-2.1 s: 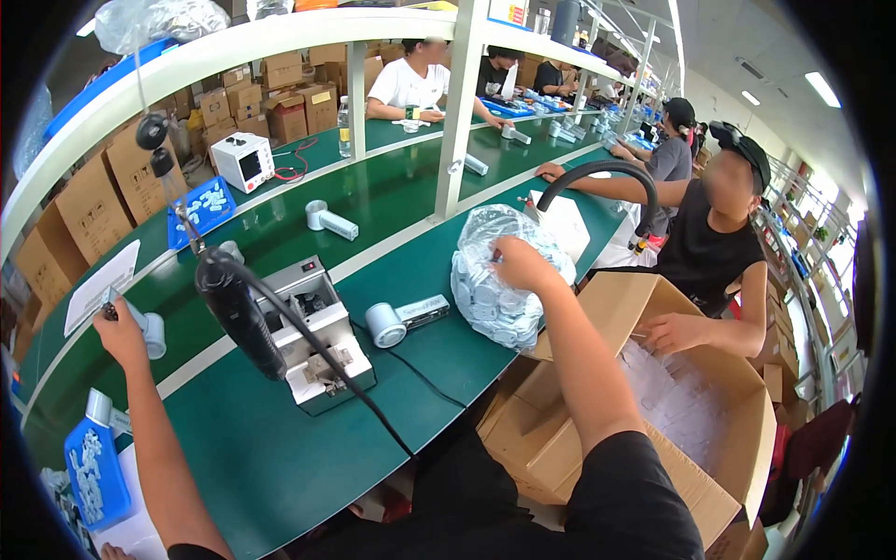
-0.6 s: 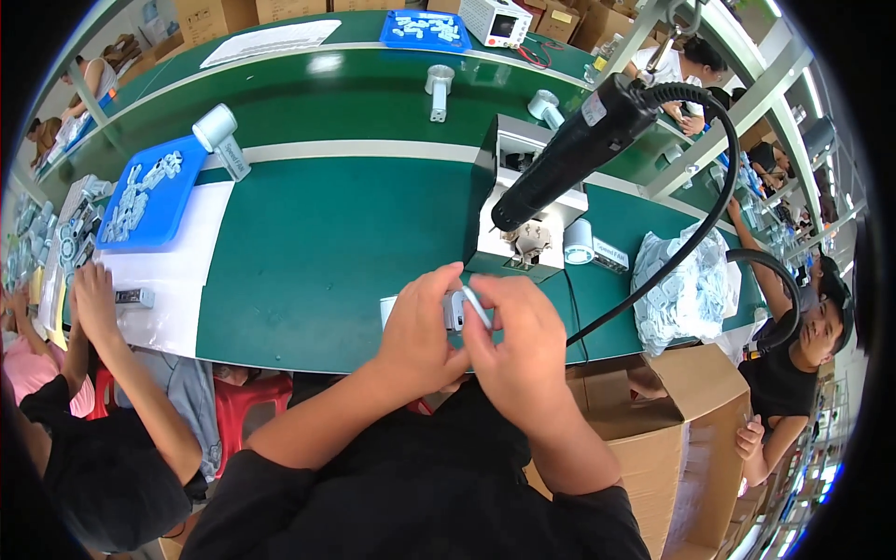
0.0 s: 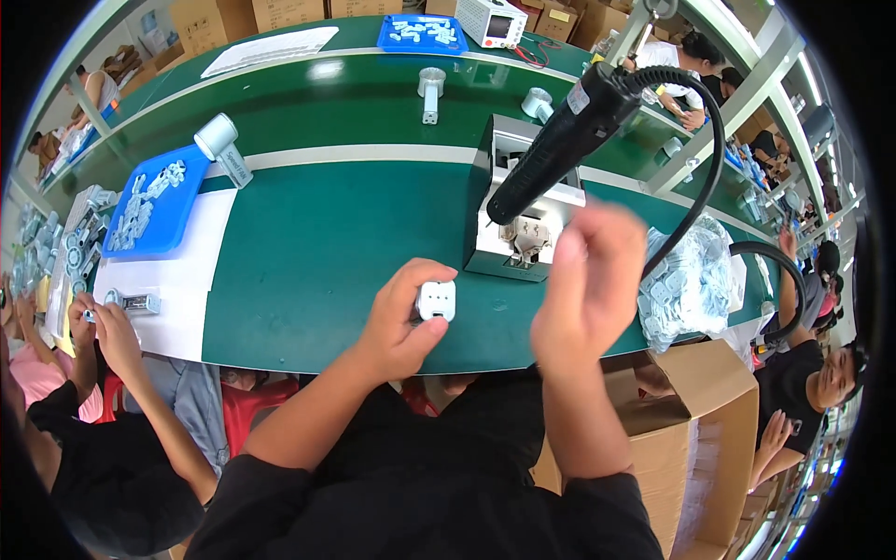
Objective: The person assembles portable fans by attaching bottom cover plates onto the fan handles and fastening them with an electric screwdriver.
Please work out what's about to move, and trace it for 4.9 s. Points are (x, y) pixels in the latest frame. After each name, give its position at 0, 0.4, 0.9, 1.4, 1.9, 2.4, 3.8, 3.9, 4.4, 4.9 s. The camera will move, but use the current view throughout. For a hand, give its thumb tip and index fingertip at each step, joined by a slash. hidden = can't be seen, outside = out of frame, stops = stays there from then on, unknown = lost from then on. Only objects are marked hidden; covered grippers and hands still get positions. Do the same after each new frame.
black electric screwdriver: (564, 143) (598, 164) (609, 183) (667, 198) (641, 171) (623, 185) (633, 171) (633, 174) (637, 181) (645, 226)
light blue handheld fan: (435, 304) (427, 294) (475, 283) (475, 282) (477, 282) (475, 279) (474, 280) (476, 281) (432, 264) (377, 245)
small pale cover plate: (437, 300) (417, 284) (463, 285) (473, 286) (477, 289) (464, 286) (481, 287) (484, 287) (444, 264) (404, 241)
left hand: (444, 319)/(444, 269) (418, 299)/(430, 256) (468, 310)/(467, 259) (483, 311)/(477, 260) (488, 311)/(484, 261) (472, 314)/(465, 254) (494, 320)/(483, 260) (495, 320)/(484, 261) unknown
right hand: (543, 237)/(574, 204) (573, 151)/(569, 124) (582, 162)/(581, 157) (726, 174)/(638, 115) (630, 144)/(575, 126) (601, 162)/(596, 153) (668, 149)/(594, 106) (668, 147)/(598, 105) (668, 152)/(607, 115) (731, 216)/(664, 134)

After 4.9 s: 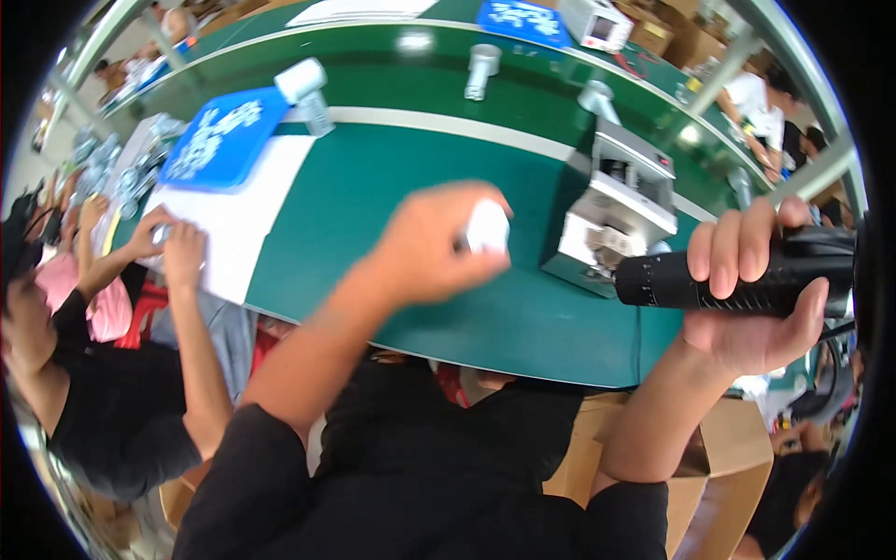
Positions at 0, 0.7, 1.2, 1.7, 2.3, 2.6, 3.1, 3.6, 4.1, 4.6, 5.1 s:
black electric screwdriver: (742, 276) (677, 164) (677, 164) (677, 164) (677, 164) (677, 164) (710, 211) (705, 217) (710, 222) (735, 243) (746, 255)
light blue handheld fan: (483, 230) (185, 222) (185, 222) (185, 222) (185, 222) (185, 222) (185, 222) hidden hidden hidden hidden
light blue handheld fan: (480, 70) (480, 70) (471, 60) (505, 192) (531, 301) (531, 305) (546, 298) (550, 290) (556, 293) (564, 296) (569, 301)
small pale cover plate: hidden hidden (754, 329) (705, 319) (553, 292) (534, 303) (547, 296) (548, 287) (557, 291) (567, 296) (575, 299)
left hand: (506, 254)/(499, 212) (445, 109)/(423, 88) (459, 34)/(440, 29) (494, 166)/(483, 127) (541, 324)/(544, 258) (538, 332)/(548, 266) (546, 323)/(553, 265) (546, 312)/(556, 258) (554, 325)/(561, 261) (567, 320)/(572, 264) (576, 325)/(582, 272)
right hand: (820, 292)/(781, 189) (602, 317)/(663, 302) (755, 335)/(755, 332) (755, 314)/(756, 317) (562, 292)/(560, 270) (556, 284)/(564, 274) (683, 184)/(686, 156) (683, 188)/(684, 178) (721, 204)/(688, 179) (783, 226)/(717, 182) (842, 265)/(761, 162)

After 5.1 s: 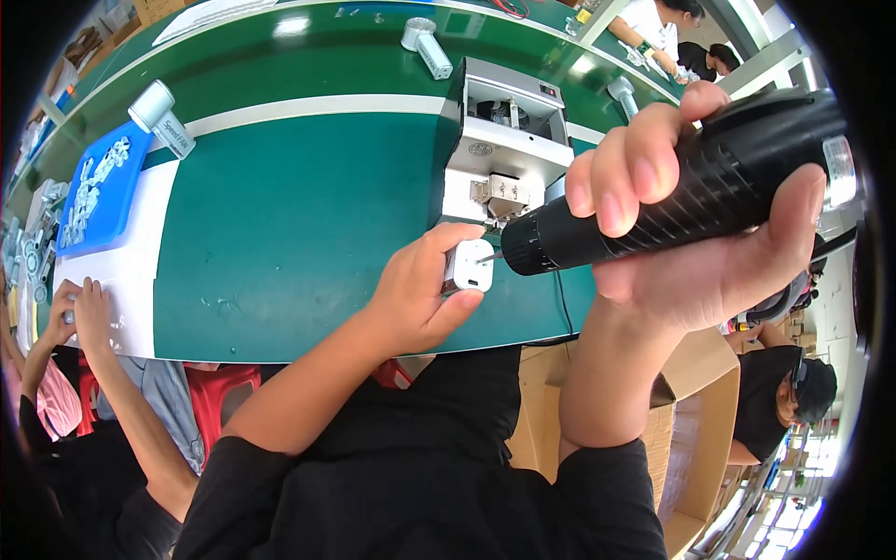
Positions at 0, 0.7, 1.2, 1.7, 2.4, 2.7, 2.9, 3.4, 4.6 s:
black electric screwdriver: (679, 185) (627, 145) (668, 172) (677, 156) (631, 141) (561, 104) (580, 98) stops
light blue handheld fan: (468, 267) (452, 265) (455, 265) (465, 269) (313, 92) (218, 152) (237, 179) stops
light blue handheld fan: (426, 46) (426, 46) (426, 46) (426, 46) (426, 46) hidden hidden hidden (333, 175)
small pale cover plate: (473, 265) (457, 262) (460, 263) (469, 266) (258, 138) hidden hidden hidden hidden
left hand: (481, 294)/(475, 232) (468, 294)/(455, 228) (467, 295)/(456, 228) (479, 299)/(467, 237) (261, 152)/(243, 121) (201, 174)/(189, 148) (287, 109)/(268, 83) (405, 68)/(388, 50) (275, 167)/(253, 137)
right hand: (814, 188)/(685, 62) (637, 116)/(591, 104) (757, 160)/(657, 92) (829, 187)/(650, 46) (574, 133)/(567, 112) (500, 163)/(534, 97) (523, 194)/(644, 154) (721, 277)/(729, 281) (745, 237)/(747, 239)

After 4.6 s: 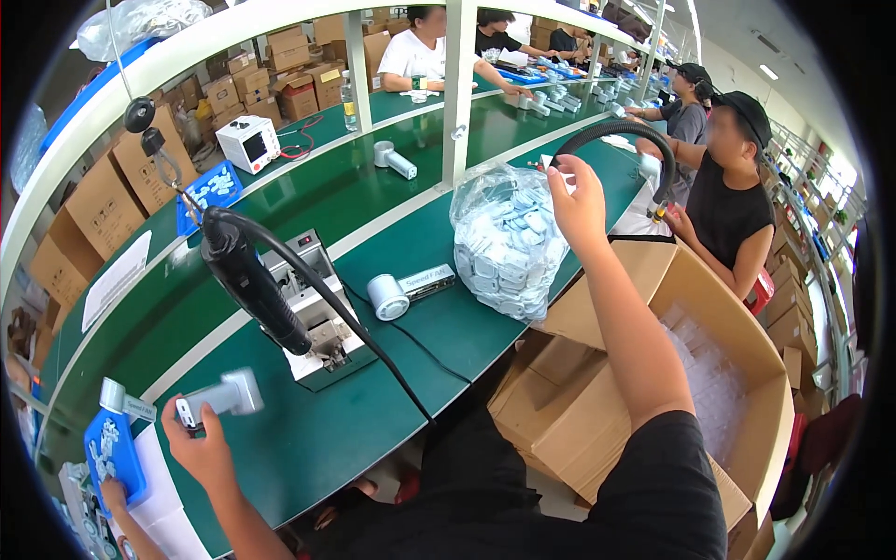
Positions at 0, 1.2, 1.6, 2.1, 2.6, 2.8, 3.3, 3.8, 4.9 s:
black electric screwdriver: (252, 283) (252, 283) (252, 283) (246, 292) (310, 278) (309, 283) (261, 325) (268, 330) (285, 302)
light blue handheld fan: (221, 399) (290, 450) (270, 463) (247, 452) (251, 435) (246, 437) (259, 435) (256, 433) (230, 438)
small pale cover plate: (547, 164) (406, 383) (297, 449) (290, 426) (300, 417) (301, 416) (319, 410) (322, 408) (302, 415)
left hand: (197, 408)/(176, 397) (336, 441)/(313, 420) (332, 454)/(278, 400) (294, 437)/(293, 400) (307, 436)/(298, 393) (307, 435)/(297, 391) (335, 423)/(315, 388) (339, 420)/(316, 386) (306, 438)/(303, 388)
right hand: (554, 169)/(565, 164) (408, 386)/(400, 376) (333, 457)/(290, 455) (226, 312)/(230, 263) (283, 266)/(287, 261) (280, 275)/(286, 271) (263, 263)/(217, 282) (279, 278)/(235, 292) (286, 244)/(248, 258)

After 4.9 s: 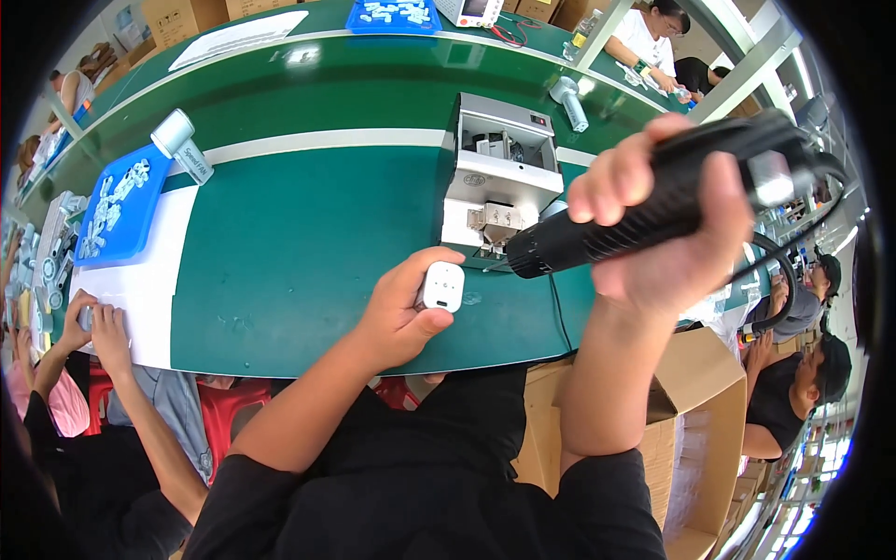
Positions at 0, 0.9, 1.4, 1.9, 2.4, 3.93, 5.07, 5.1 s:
black electric screwdriver: (665, 196) (638, 178) (561, 161) (550, 142) (550, 142) (550, 142) (524, 128) (520, 124)
light blue handheld fan: (440, 288) (428, 294) (215, 218) (91, 318) stops
light blue handheld fan: (568, 102) (568, 102) (568, 102) (568, 102) (531, 76) (391, 304) (410, 310) (410, 306)
left hand: (448, 320)/(452, 255) (459, 307)/(454, 258) (252, 201)/(235, 191) (380, 234)/(375, 200) (396, 241)/(387, 209) (425, 305)/(412, 260) (440, 335)/(428, 279) (440, 329)/(429, 275)
right hand: (727, 166)/(653, 117) (725, 150)/(601, 78) (526, 215)/(583, 143) (610, 98)/(604, 95) (547, 128)/(550, 111) (694, 246)/(692, 248) (520, 150)/(546, 106) (511, 109)/(533, 79)

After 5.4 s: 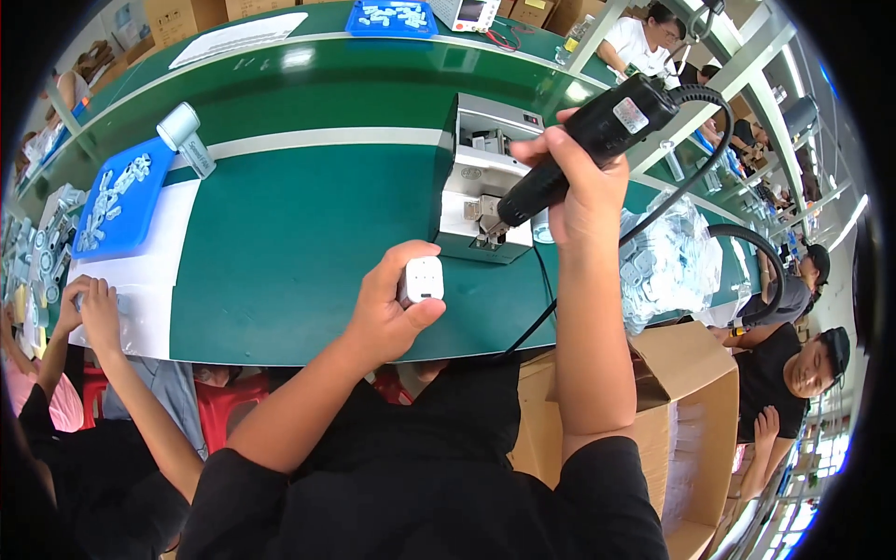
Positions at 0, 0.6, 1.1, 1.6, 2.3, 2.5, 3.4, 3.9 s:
black electric screwdriver: (585, 150) (576, 168) (609, 172) (589, 161) (575, 161) (557, 163) (612, 157) (575, 178)
light blue handheld fan: (419, 283) (422, 273) (441, 276) (445, 275) (432, 276) (434, 277) (448, 278) (248, 208)
small pale cover plate: (424, 279) (428, 271) (450, 272) (454, 272) (437, 273) (439, 274) (456, 275) (300, 190)
left hand: (443, 308)/(431, 250) (448, 297)/(435, 244) (471, 301)/(454, 249) (473, 301)/(457, 250) (461, 299)/(444, 251) (463, 300)/(445, 252) (474, 301)/(462, 252) (307, 203)/(297, 174)
right hand: (552, 130)/(559, 115) (536, 162)/(543, 140) (619, 172)/(590, 98) (605, 168)/(580, 108) (536, 150)/(545, 138) (519, 163)/(526, 149) (594, 147)/(579, 107) (547, 176)/(566, 153)

